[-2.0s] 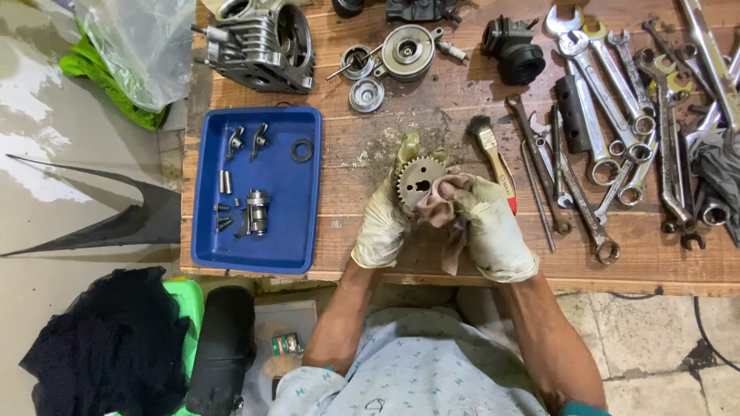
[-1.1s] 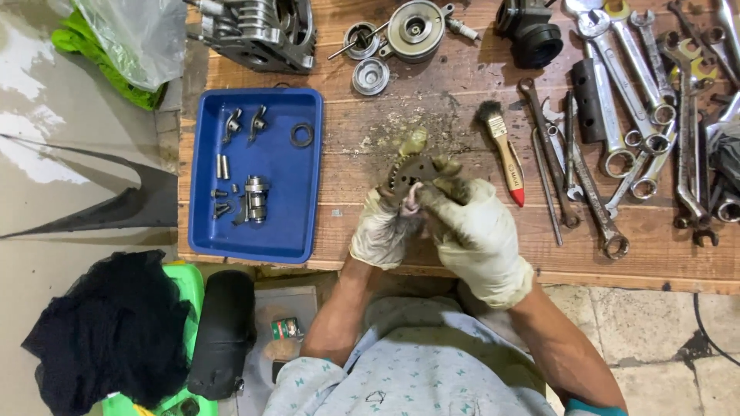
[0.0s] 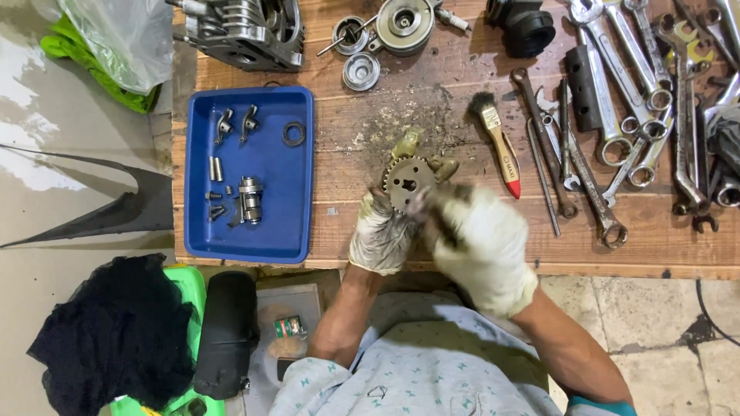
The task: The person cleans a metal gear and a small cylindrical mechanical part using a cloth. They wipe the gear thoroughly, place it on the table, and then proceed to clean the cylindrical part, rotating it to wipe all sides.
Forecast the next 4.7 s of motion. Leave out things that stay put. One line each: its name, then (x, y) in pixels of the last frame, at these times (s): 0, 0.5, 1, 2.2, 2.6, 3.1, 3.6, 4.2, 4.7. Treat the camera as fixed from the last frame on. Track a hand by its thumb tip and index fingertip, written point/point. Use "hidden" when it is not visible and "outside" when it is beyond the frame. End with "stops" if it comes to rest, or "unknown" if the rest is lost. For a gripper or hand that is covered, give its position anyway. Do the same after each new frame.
toothed metal gear: (409, 185) (413, 189) (411, 188) (408, 187) (404, 187) (398, 191) (399, 171) (419, 197) (406, 186)
pink cloth: (423, 210) (427, 209) (420, 217) (417, 203) (410, 194) (418, 198) (415, 190) (457, 232) (436, 230)
left hand: (426, 166)/(406, 148) (431, 172)/(410, 150) (434, 178)/(415, 153) (444, 172)/(424, 140) (441, 175)/(425, 140) (424, 181)/(408, 141) (432, 189)/(418, 145) (419, 176)/(410, 129) (419, 175)/(411, 124)
right hand: (426, 216)/(425, 206) (436, 209)/(437, 200) (423, 203)/(420, 194) (426, 182)/(422, 173) (420, 181)/(418, 162) (432, 182)/(431, 169) (414, 205)/(416, 179) (442, 191)/(454, 205) (427, 199)/(424, 196)

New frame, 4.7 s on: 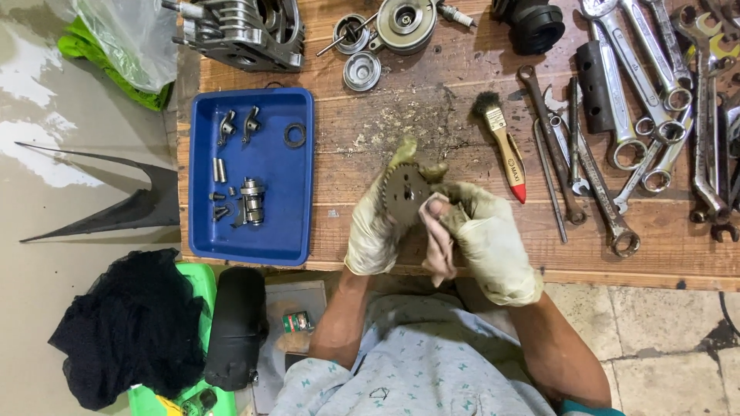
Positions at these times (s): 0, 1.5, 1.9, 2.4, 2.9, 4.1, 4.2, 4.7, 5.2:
toothed metal gear: (406, 194) (455, 70) (468, 53) (450, 62) stops
pink cloth: (437, 238) (456, 201) (452, 201) (463, 205) (440, 205) (425, 206) (425, 206) (422, 206) (414, 190)
cylindrical steel pin: (222, 170) (222, 170) (222, 170) (222, 170) (222, 170) hidden hidden hidden (398, 193)
left hand: (419, 183)/(414, 128) (469, 89)/(442, 2) (484, 73)/(468, 5) (383, 196)/(379, 154) (201, 215)/(176, 194) (223, 181)/(221, 176) (225, 183)/(221, 173) (218, 162)/(218, 164) (412, 202)/(404, 180)
right hand: (428, 207)/(425, 203) (455, 203)/(455, 190) (454, 205)/(453, 189) (491, 199)/(492, 185) (441, 240)/(427, 208) (435, 222)/(423, 205) (435, 222)/(422, 203) (433, 215)/(418, 202) (397, 190)/(407, 165)

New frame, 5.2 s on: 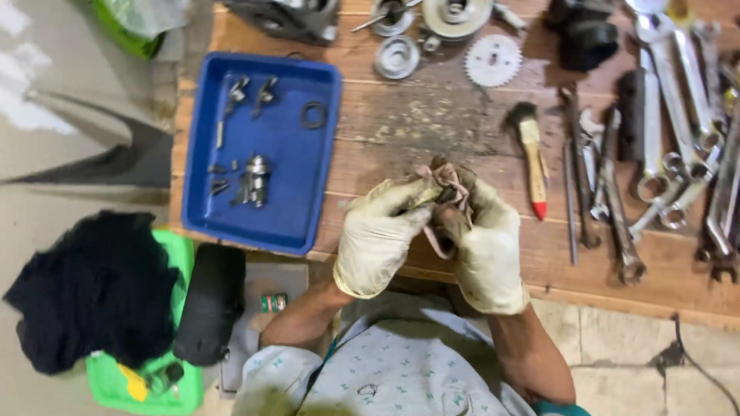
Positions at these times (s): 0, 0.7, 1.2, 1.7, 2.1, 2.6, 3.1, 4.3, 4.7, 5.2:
pink cloth: (446, 196) (480, 214) (498, 217) (484, 235) (523, 222) (461, 217) (464, 232) (523, 242) (462, 231) (461, 237)
cylindrical steel pin: (429, 196) (476, 205) (491, 208) (467, 193) (472, 200) hidden hidden (441, 203) hidden hidden
left hand: (438, 207)/(434, 183) (479, 197)/(489, 197) (494, 206)/(494, 204) (457, 185)/(462, 187) (467, 200)/(463, 198) (456, 225)/(456, 224) (450, 214)/(446, 205) (452, 212)/(456, 232) (453, 208)/(458, 242) (445, 226)/(455, 239)
right hand: (429, 194)/(441, 168) (458, 214)/(470, 189) (480, 217)/(496, 196) (496, 223)/(499, 204) (509, 214)/(512, 196) (479, 210)/(473, 219) (458, 218)/(470, 209) (582, 240)/(554, 249) (455, 218)/(470, 197) (445, 234)/(466, 206)

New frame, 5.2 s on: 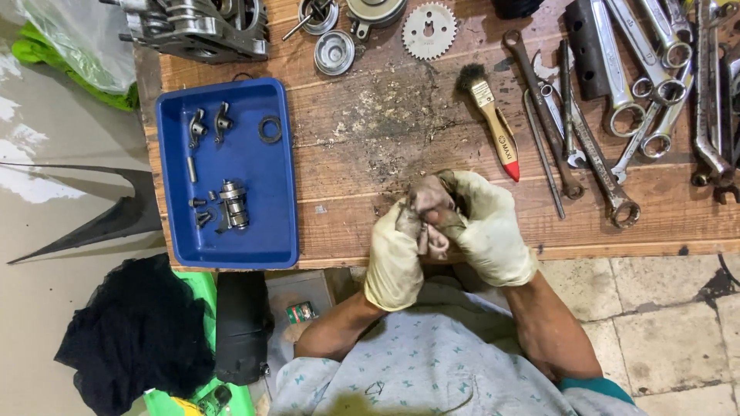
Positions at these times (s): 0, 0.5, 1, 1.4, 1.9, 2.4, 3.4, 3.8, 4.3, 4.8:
pink cloth: (431, 213) (439, 212) (436, 217) (440, 212) (447, 199) (437, 215) (441, 221) (438, 219) (437, 219) (459, 205)
left hand: (416, 205)/(429, 215) (423, 208)/(435, 222) (424, 193)/(440, 226) (433, 198)/(436, 205) (415, 195)/(425, 212) (410, 197)/(425, 202) (418, 212)/(422, 207) (419, 210)/(425, 183) (415, 222)/(423, 198) (414, 219)/(420, 204)
right hand: (414, 213)/(429, 180) (439, 177)/(432, 191) (426, 198)/(426, 183) (432, 183)/(432, 173) (452, 154)/(436, 177) (426, 199)/(435, 183) (448, 198)/(451, 196) (449, 198)/(447, 198) (441, 196)/(442, 194) (449, 190)/(449, 186)

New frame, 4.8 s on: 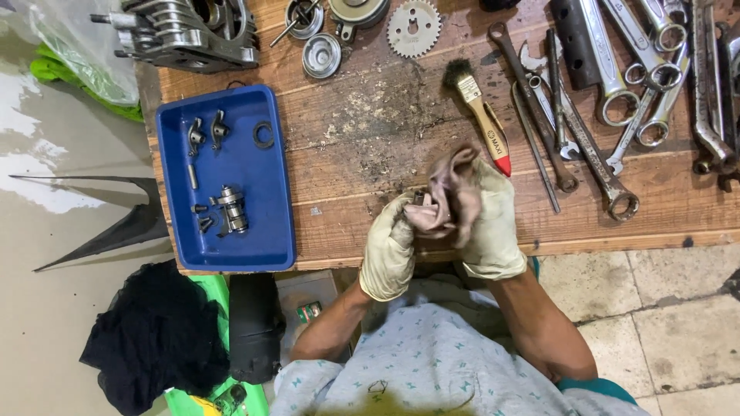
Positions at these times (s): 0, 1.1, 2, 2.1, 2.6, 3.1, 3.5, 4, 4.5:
pink cloth: (445, 199) (407, 209) (388, 193) (397, 190) (394, 185) (404, 179) (397, 187) (408, 181) (400, 172)
left hand: (405, 215)/(412, 199) (397, 177)/(398, 182) (378, 184)/(375, 189) (388, 181)/(383, 186) (412, 180)/(402, 183) (418, 193)/(397, 169) (421, 188)/(410, 167) (389, 175)/(389, 152) (398, 177)/(378, 155)
right hand: (434, 184)/(436, 180) (407, 221)/(403, 199) (403, 194)/(399, 182) (416, 189)/(414, 172) (408, 200)/(417, 165) (423, 191)/(424, 183) (410, 184)/(408, 181) (425, 174)/(424, 161) (435, 193)/(456, 133)

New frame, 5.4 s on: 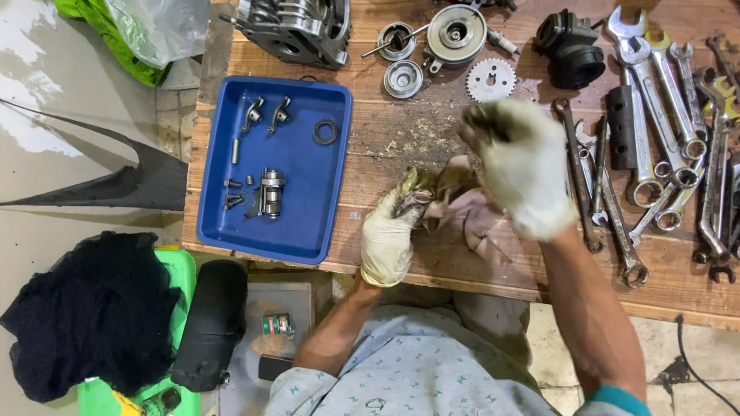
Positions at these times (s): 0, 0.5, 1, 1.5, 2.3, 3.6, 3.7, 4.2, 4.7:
pink cloth: (465, 211) (464, 209) (449, 207) (502, 203) (434, 196) (477, 212) (477, 207) (475, 211) (492, 219)
cylindrical steel pin: (418, 121) (406, 75) stops
cylindrical steel pin: (236, 150) (236, 150) (236, 150) (236, 150) hidden (456, 228) (456, 227) (461, 230) (464, 234)
left hand: (425, 204)/(414, 179) (420, 202)/(416, 178) (413, 194)/(406, 176) (356, 232)/(383, 202) (267, 129)/(284, 123) (481, 225)/(469, 215) (479, 236)/(470, 224) (483, 240)/(482, 254) (486, 234)/(482, 235)
right hand: (461, 129)/(462, 123) (424, 76)/(413, 56) (452, 195)/(437, 184) (531, 185)/(520, 177) (454, 224)/(441, 215) (481, 220)/(484, 215) (483, 214)/(487, 212) (490, 216)/(491, 219) (494, 209)/(491, 223)

